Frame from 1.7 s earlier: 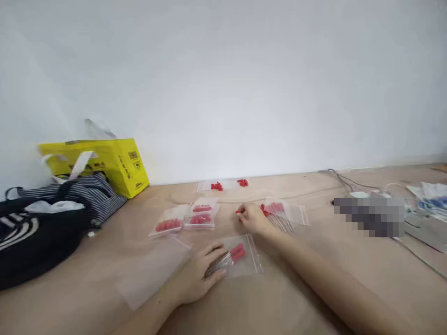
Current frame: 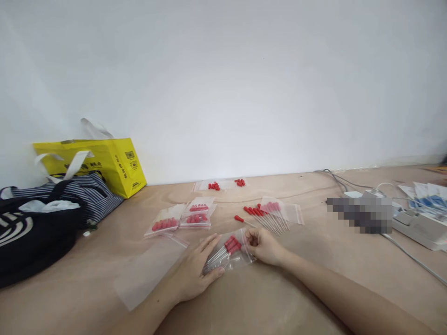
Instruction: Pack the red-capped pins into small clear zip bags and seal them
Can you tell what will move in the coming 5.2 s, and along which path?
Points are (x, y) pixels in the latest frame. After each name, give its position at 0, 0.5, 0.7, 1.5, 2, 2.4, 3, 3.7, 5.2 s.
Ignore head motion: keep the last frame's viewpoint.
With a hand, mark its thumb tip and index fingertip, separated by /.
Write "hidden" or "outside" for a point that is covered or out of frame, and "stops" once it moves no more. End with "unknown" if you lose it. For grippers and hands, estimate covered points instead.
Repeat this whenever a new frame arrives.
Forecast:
red-capped pin: (246, 222) (242, 216) (256, 205) (263, 231) (240, 254) (230, 255) hidden hidden hidden
red-capped pin: hidden hidden hidden (254, 217) (254, 217) (254, 217) (250, 209) (269, 223) (235, 264)
right hand: (244, 246)/(246, 247) (238, 217)/(238, 217) (252, 209)/(251, 204) (273, 216)/(274, 218) (246, 251)/(248, 250) (242, 251)/(243, 255) (244, 208)/(245, 209) (280, 206)/(274, 204) (247, 266)/(243, 265)

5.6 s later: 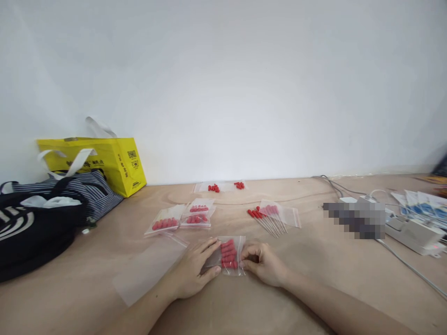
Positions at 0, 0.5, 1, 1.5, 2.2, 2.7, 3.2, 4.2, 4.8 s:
clear zip bag: (224, 256) (228, 258) (229, 235) (229, 230) (229, 233) stops
left hand: (217, 268)/(223, 243) (222, 270)/(226, 245) (219, 245)/(228, 237) (218, 245)/(222, 251) (222, 251)/(224, 249) (219, 246)/(224, 249) (221, 248)/(229, 251) (215, 244)/(225, 246) (215, 245)/(222, 251)
right hand: (241, 264)/(240, 268) (249, 255)/(250, 259) (256, 250)/(242, 242) (246, 249)/(236, 246) (246, 240)/(247, 248) (243, 243)/(238, 247) (239, 246)/(234, 248) stops

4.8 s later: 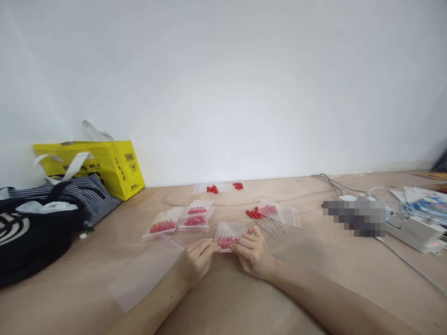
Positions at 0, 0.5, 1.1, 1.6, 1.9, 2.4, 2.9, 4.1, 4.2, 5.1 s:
clear zip bag: (229, 237) (224, 244) (204, 226) (168, 221) stops
clear zip bag: (145, 273) (145, 273) (145, 273) (145, 273) (145, 273) (145, 273) (136, 274) (190, 250) (191, 250) (207, 254)
red-capped pin: hidden hidden (255, 220) (255, 220) (255, 220) (255, 220) (250, 219) (244, 214) (243, 216) (249, 225)
left hand: (213, 247)/(220, 253) (221, 243)/(216, 229) (203, 232)/(200, 231) (162, 220)/(160, 217) (162, 221)/(161, 220) (209, 253)/(215, 248) (169, 255)/(180, 249) (207, 257)/(206, 235) (205, 256)/(202, 234) (233, 261)/(226, 233)
right hand: (238, 249)/(233, 252) (235, 259)/(224, 263) (236, 257)/(230, 253) (236, 257)/(230, 255) (237, 253)/(231, 252) (256, 227)/(253, 222) (256, 224)/(257, 225) (255, 219)/(254, 222) (255, 221)/(251, 219) (250, 220)/(249, 218)

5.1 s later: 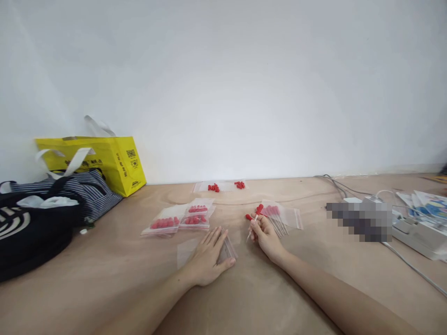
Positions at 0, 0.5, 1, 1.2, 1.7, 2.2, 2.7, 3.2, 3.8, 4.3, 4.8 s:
clear zip bag: (207, 253) (211, 251) (211, 251) (211, 251) (211, 251) (212, 248) (214, 250) (228, 249) stops
red-capped pin: (252, 226) (249, 226) (248, 226) (247, 227) (241, 233) (234, 241) (228, 255) (240, 255) (233, 259) stops
red-capped pin: hidden hidden hidden hidden hidden (257, 223) (257, 223) (257, 223) (257, 223) (254, 221) (272, 207)
left hand: (234, 261)/(226, 232) (238, 260)/(228, 229) (238, 261)/(228, 230) (238, 260)/(229, 230) (238, 260)/(230, 230) (223, 266)/(234, 246) (225, 263)/(229, 240) (217, 263)/(225, 249) stops
right hand: (252, 220)/(251, 218) (251, 218)/(257, 213) (250, 218)/(258, 216) (249, 220)/(256, 213) (244, 223)/(244, 223) (237, 237)/(243, 236) (241, 244)/(239, 246) (252, 243)/(257, 246) (243, 252)/(250, 250) (251, 220)/(250, 218) (267, 207)/(267, 201)

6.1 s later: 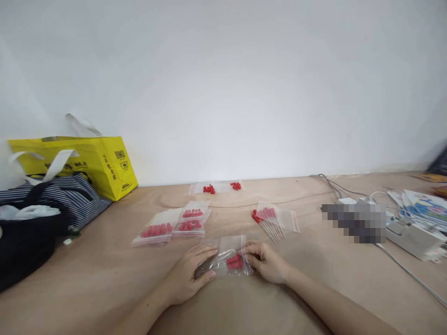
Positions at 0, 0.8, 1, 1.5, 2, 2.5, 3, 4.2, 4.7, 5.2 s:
red-capped pin: hidden (254, 226) (249, 229) (257, 227) (256, 222) (263, 228) (242, 242) hidden hidden hidden
red-capped pin: hidden hidden (248, 230) (247, 231) (247, 231) (247, 231) (247, 231) (264, 211) (261, 227) (247, 235)
right hand: (244, 255)/(238, 264) (258, 232)/(258, 234) (258, 237)/(258, 244) (258, 233)/(257, 237) (258, 223)/(255, 218) (267, 219)/(269, 215) (250, 232)/(254, 233) (259, 214)/(260, 217) (266, 222)/(271, 219) (259, 227)/(261, 227)

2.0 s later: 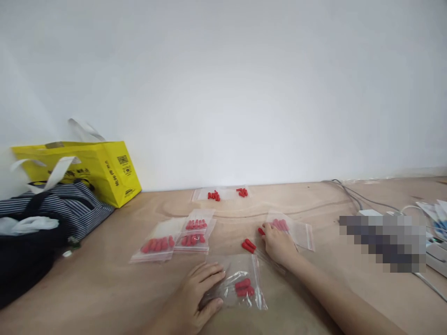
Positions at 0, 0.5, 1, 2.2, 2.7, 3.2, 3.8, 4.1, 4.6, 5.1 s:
red-capped pin: (266, 234) (276, 244) (252, 261) hidden hidden hidden hidden hidden hidden hidden
red-capped pin: (256, 249) (256, 249) (256, 249) (278, 228) (274, 246) (258, 256) (233, 272) hidden hidden hidden
red-capped pin: (254, 252) (254, 252) (254, 252) (254, 252) (254, 252) (254, 252) (254, 252) (257, 244) (272, 256) (245, 269)
left hand: (219, 302)/(228, 276) (221, 298)/(229, 278) (221, 299)/(228, 271) (221, 298)/(228, 274) (219, 296)/(226, 270) stops
right hand: (268, 236)/(264, 229) (279, 235)/(281, 228) (261, 251)/(265, 250) (271, 229)/(271, 231) (279, 239)/(284, 235) (271, 246)/(273, 244) (248, 257)/(245, 266) (255, 237)/(256, 233) (284, 233)/(288, 231) (258, 248)/(264, 249)

